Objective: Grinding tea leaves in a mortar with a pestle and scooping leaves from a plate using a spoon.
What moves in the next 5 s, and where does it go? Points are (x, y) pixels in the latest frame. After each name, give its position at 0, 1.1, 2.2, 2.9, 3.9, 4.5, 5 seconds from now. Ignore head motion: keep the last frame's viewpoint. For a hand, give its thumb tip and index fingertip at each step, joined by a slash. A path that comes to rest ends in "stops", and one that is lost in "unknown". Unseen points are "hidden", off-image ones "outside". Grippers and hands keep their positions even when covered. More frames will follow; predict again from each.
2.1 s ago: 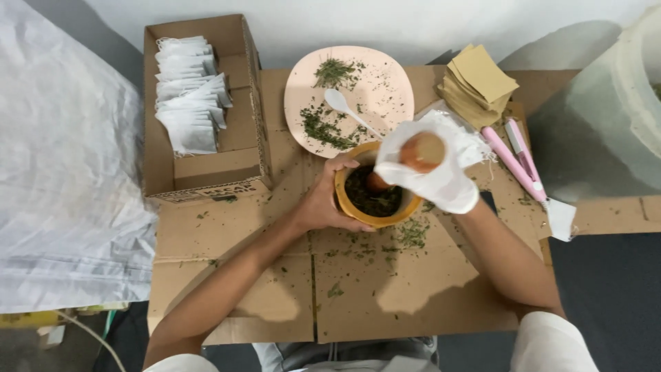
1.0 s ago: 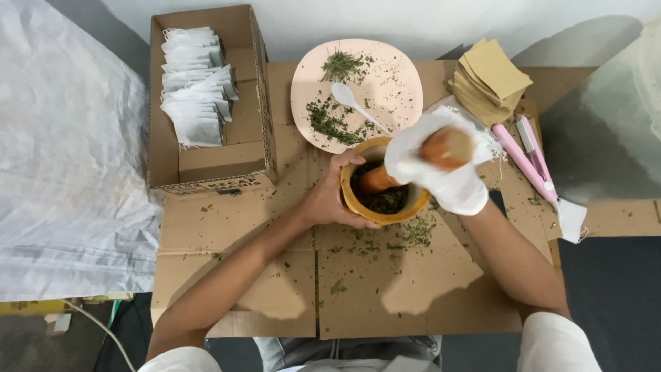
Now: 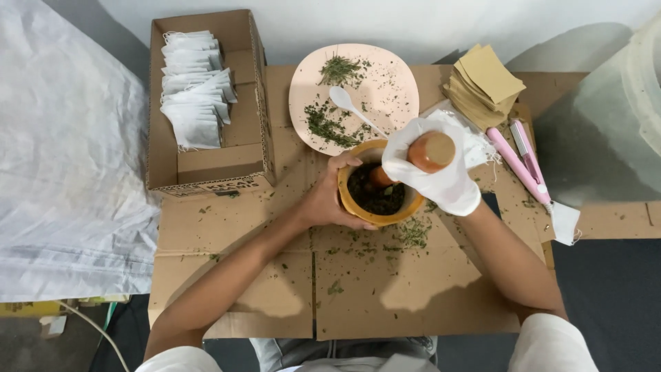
wooden pestle: (409, 162) (398, 170) (427, 169) (417, 172) (408, 168) (408, 161) (407, 170)
right hand: (382, 161)/(400, 157) (370, 181)/(383, 167) (428, 190)/(435, 175) (399, 187)/(409, 170) (422, 173)/(430, 149) (381, 180)/(401, 137) (387, 191)/(392, 175)

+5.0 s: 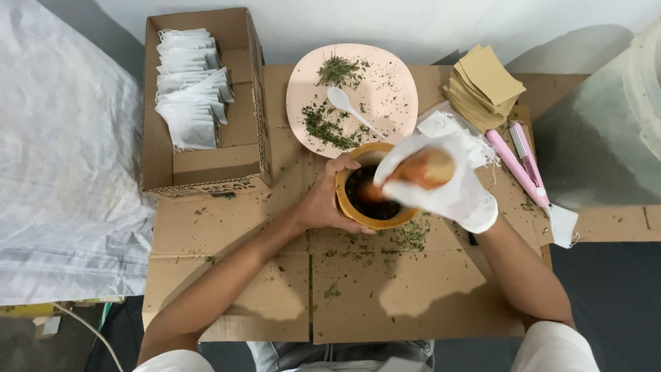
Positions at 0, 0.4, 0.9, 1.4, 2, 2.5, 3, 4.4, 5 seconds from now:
wooden pestle: (405, 176) (403, 172) (398, 171) (393, 173) (398, 177) (402, 167) (430, 172) (411, 174) (407, 179)
right hand: (384, 197)/(390, 181) (381, 176)/(386, 165) (375, 193)/(372, 168) (391, 197)/(375, 164) (368, 198)/(375, 179) (364, 172)/(377, 157) (446, 158)/(451, 157) (382, 188)/(389, 178) (370, 205)/(375, 195)

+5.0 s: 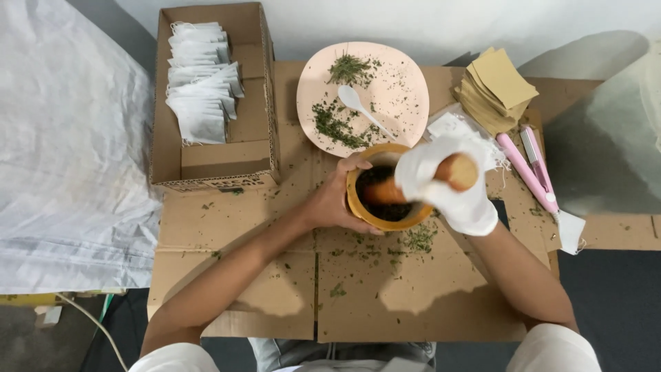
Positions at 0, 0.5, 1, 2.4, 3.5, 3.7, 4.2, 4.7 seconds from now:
wooden pestle: (421, 181) (411, 186) (417, 184) (412, 172) (413, 180) (421, 166) (409, 178) (412, 171)
right hand: (383, 207)/(388, 197) (366, 195)/(369, 185) (382, 207)/(382, 198) (393, 178)/(385, 172) (368, 207)/(381, 189) (410, 145)/(419, 149) (381, 150)/(406, 146) (395, 147)/(405, 137)

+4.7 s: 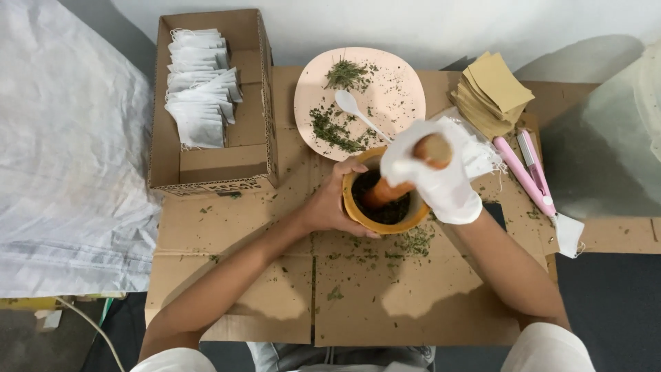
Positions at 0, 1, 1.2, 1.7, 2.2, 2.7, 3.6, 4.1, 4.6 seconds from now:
wooden pestle: (407, 174) (437, 172) (417, 176) (410, 170) (408, 176) (411, 178) (417, 175) (411, 166) (417, 154)
right hand: (390, 149)/(400, 140) (443, 146)/(433, 162) (392, 169)/(403, 187) (383, 163)/(397, 182) (438, 184)/(433, 177) (381, 171)/(396, 192) (380, 180)/(399, 181) (391, 145)/(400, 157) (447, 90)/(432, 117)

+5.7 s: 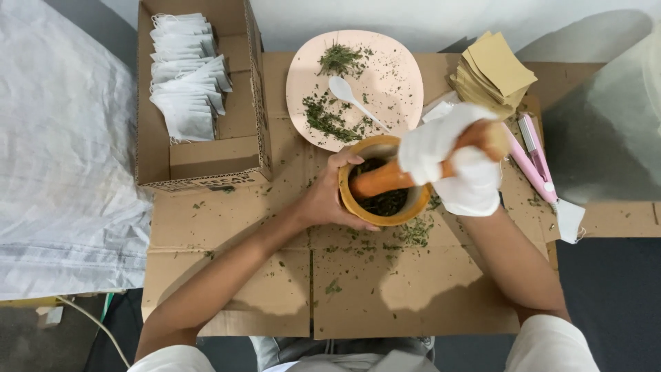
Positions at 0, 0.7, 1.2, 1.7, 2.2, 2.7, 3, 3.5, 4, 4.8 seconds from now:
wooden pestle: (427, 165) (414, 167) (403, 174) (413, 165) (403, 164) (417, 152) (403, 156) (405, 162) (405, 157) (441, 151)
right hand: (434, 178)/(423, 175) (422, 165)/(411, 165) (408, 169)/(397, 172) (411, 163)/(400, 169) (386, 150)/(398, 155) (395, 145)/(407, 156) (400, 126)/(400, 137) (378, 165)/(394, 165) (415, 120)/(414, 121) (470, 110)/(455, 124)

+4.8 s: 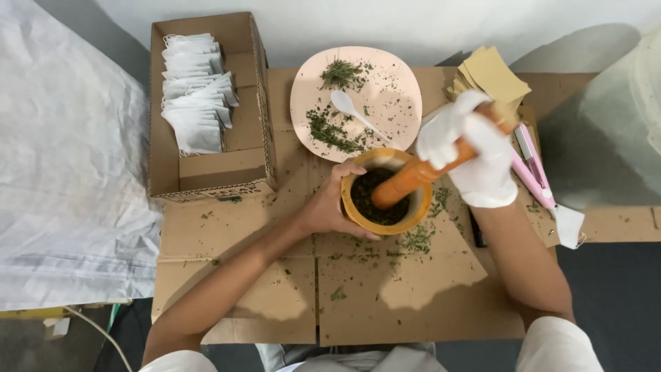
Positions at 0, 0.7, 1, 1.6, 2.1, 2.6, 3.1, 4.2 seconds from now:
wooden pestle: (439, 160) (493, 143) (531, 171) (447, 227) (435, 211) (435, 231) stops
yellow wooden mortar: (386, 192) (381, 194) (379, 194) (376, 195) (376, 194) (378, 193) (380, 193) (375, 199)
white plastic spoon: (355, 113) (355, 113) (355, 113) (355, 113) (355, 113) (355, 113) (356, 113) (376, 173)
left hand: (379, 239)/(367, 171) (366, 238)/(356, 172) (363, 240)/(355, 175) (365, 241)/(357, 175) (363, 241)/(352, 176) (363, 239)/(352, 175) (362, 240)/(353, 175) (358, 246)/(354, 175)
right hand: (465, 122)/(452, 135) (636, 99)/(541, 109) outside/(580, 158) (436, 241)/(460, 231) (420, 241)/(451, 236) (436, 148)/(449, 138) (370, 125)/(380, 123) (387, 191)/(385, 191)

